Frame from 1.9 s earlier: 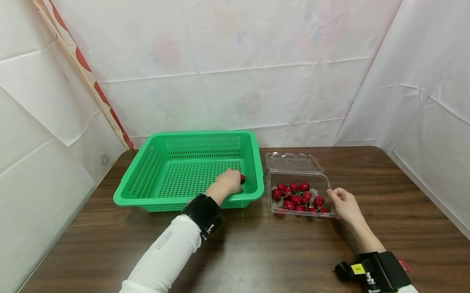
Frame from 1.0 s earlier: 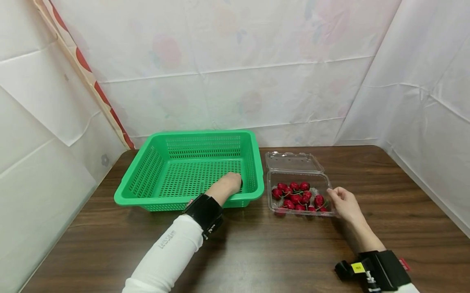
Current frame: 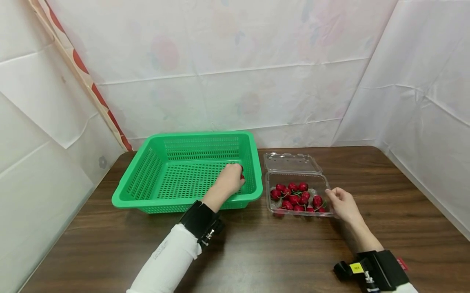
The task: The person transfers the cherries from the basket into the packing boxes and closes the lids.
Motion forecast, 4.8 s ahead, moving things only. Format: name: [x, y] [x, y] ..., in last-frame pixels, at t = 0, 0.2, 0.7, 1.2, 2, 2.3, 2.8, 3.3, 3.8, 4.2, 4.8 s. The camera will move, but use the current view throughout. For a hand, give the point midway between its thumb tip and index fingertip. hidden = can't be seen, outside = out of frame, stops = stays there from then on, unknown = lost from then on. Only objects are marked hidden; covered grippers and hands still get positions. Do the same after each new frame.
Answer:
pair of red cherries: [242, 173] [244, 169] [252, 162] [279, 174] [293, 186] [292, 189] hidden hidden hidden hidden hidden
left hand: [236, 181] [239, 178] [252, 169] [279, 182] [291, 200] [292, 203] [291, 206] [289, 206] [287, 205] [281, 211] [269, 219]

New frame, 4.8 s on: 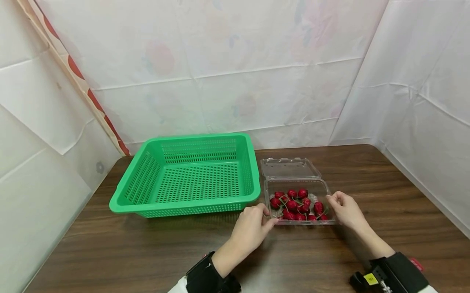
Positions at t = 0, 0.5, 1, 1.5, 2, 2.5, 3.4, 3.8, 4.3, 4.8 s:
clear plastic clamshell box: [299, 200] [301, 206] stops
right hand: [325, 202] [328, 207] [329, 211] [332, 208] [327, 184] [319, 177] [310, 172] [310, 167] [316, 164] [323, 168]

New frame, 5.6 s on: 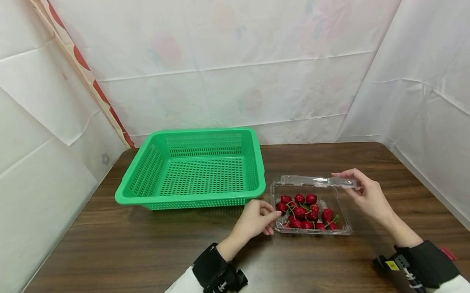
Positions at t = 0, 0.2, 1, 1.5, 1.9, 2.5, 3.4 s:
left hand: [274, 215] [271, 213] [293, 195] [295, 212] [292, 218] [292, 218] unknown
right hand: [336, 184] [337, 187] [338, 194] [339, 198] [348, 208] [349, 219] unknown

